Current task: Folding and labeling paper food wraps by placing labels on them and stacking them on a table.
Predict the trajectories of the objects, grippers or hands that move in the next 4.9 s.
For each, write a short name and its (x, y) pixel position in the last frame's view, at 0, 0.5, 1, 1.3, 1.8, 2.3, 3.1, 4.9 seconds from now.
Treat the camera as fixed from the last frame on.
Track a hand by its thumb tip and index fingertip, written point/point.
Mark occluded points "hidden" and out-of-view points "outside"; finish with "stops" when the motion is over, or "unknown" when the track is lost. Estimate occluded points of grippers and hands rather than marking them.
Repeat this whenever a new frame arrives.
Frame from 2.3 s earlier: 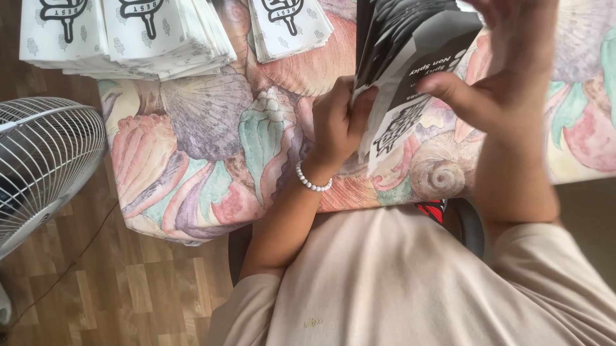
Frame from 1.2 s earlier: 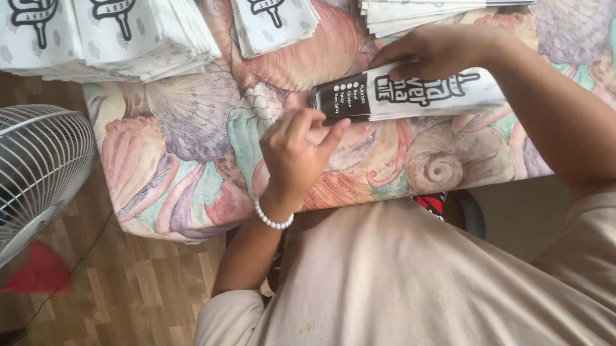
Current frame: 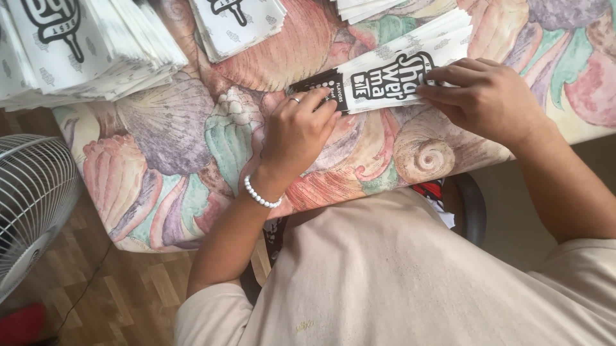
stack of black-and-white printed paper wraps: (387, 79) (392, 79) (392, 73) (387, 73) (386, 74) (384, 72) (380, 80) (367, 111)
left hand: (335, 114)/(332, 105) (339, 119)/(330, 111) (331, 104)/(318, 104) (331, 109)/(324, 104) (329, 112)/(324, 109) (334, 115)/(322, 93) (338, 124)/(338, 64) (344, 122)/(349, 71)
right hand: (424, 98)/(419, 94) (424, 103)/(420, 97) (410, 104)/(402, 77) (398, 95)/(382, 98) (438, 92)/(416, 93) (414, 111)/(420, 88) (362, 81)/(342, 55) unknown

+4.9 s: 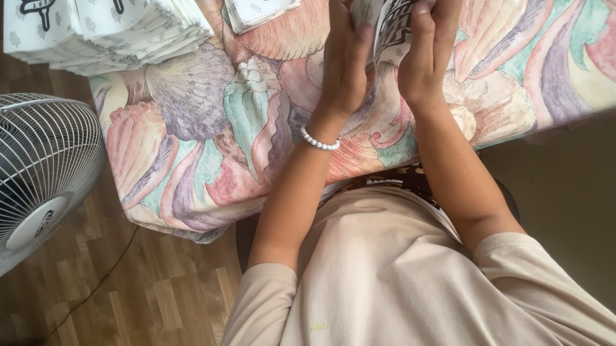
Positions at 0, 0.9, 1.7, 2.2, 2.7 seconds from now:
stack of black-and-white printed paper wraps: (387, 24) (386, 45) (395, 55) (393, 48) (372, 50)
left hand: (364, 29)/outside (386, 46)/(382, 26) (338, 84)/(351, 37) (335, 73)/(333, 42) (335, 76)/(332, 41)

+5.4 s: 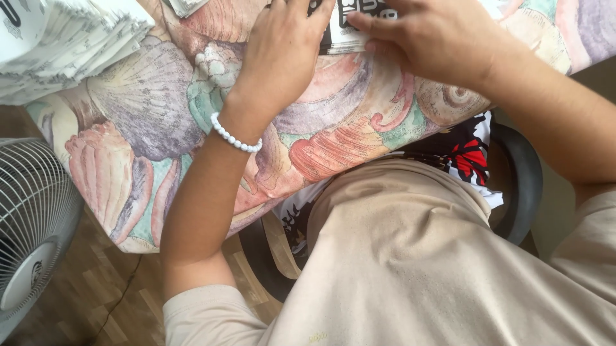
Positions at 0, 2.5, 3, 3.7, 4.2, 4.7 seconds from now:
stack of black-and-white printed paper wraps: (371, 17) (379, 26) (376, 14) (391, 9) (401, 17) (427, 31)
right hand: (366, 42)/(352, 16) (384, 59)/(341, 49) (373, 60)/(355, 48) (436, 63)/(427, 24) (499, 53)/(485, 33) (433, 12)/(384, 33)

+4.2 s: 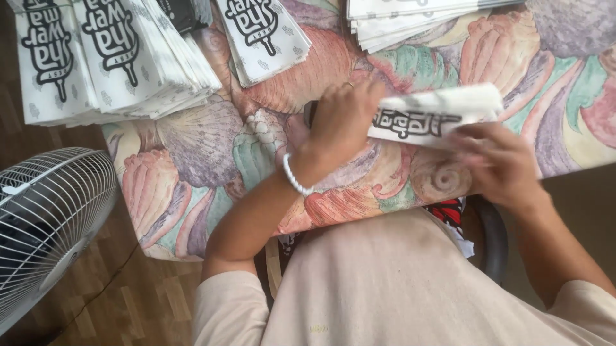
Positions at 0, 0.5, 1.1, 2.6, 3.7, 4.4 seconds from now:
stack of black-and-white printed paper wraps: (404, 117) (416, 149) (414, 127) (433, 90) (357, 106) (361, 124)
small bundle of printed paper wraps: (255, 24) (255, 24) (255, 24) (298, 28) (286, 96) (272, 74)
left hand: (382, 108)/(377, 101) (399, 154)/(400, 157) (380, 137)/(385, 131) (292, 28)/outside (284, 102)/(268, 88) (273, 89)/(272, 89)
right hand: (470, 157)/(463, 140) (422, 135)/(389, 134) (409, 105)/(384, 108) (447, 74)/(433, 47) (350, 120)/(323, 93) (320, 136)/(302, 110)

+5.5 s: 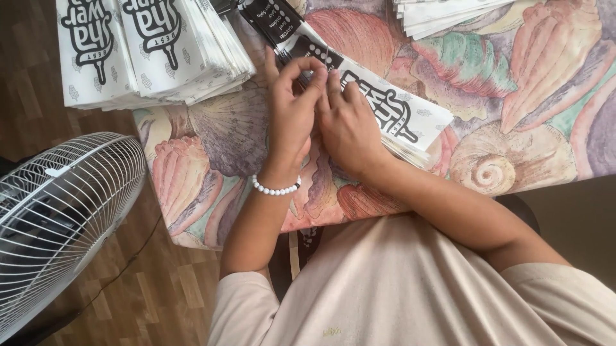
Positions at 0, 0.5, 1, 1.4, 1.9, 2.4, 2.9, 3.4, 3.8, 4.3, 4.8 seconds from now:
stack of black-and-white printed paper wraps: (368, 98) (344, 66) (414, 31) (411, 35) (406, 30) (387, 24) (399, 32) (416, 25) (416, 27) (409, 32) (386, 30)
left hand: (326, 71)/(323, 72) (332, 63)/(333, 59) (398, 81)/(376, 47) (397, 77)/(367, 59) (394, 69)/(365, 51) (385, 65)/(355, 36) (404, 72)/(359, 27) (400, 69)/(384, 53) (384, 79)/(376, 63) (388, 73)/(376, 64) (376, 62)/(359, 55)
right hand: (324, 108)/(319, 74) (360, 64)/(384, 11) (422, 57)/(416, 36) (415, 76)/outside (452, 25)/outside (402, 62)/(399, 19) (407, 61)/(417, 25) (411, 59)/(440, 5) (371, 83)/(418, 38) (425, 64)/outside (401, 47)/(394, 29)

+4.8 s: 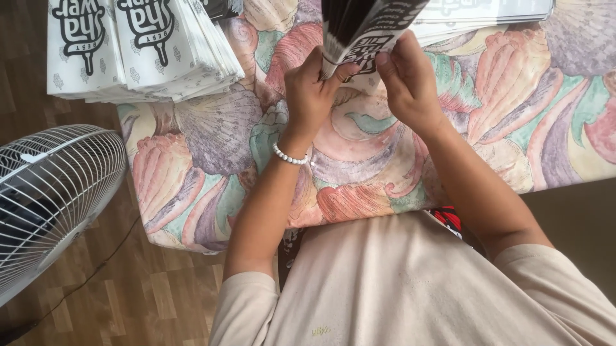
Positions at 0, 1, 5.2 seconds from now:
stack of black-and-white printed paper wraps: (366, 38) (357, 67) hidden
left hand: (356, 67)/(342, 60) (345, 93)/(338, 69) (280, 110)/(258, 100)
right hand: (378, 55)/(372, 39) (379, 82)/(378, 79) unknown

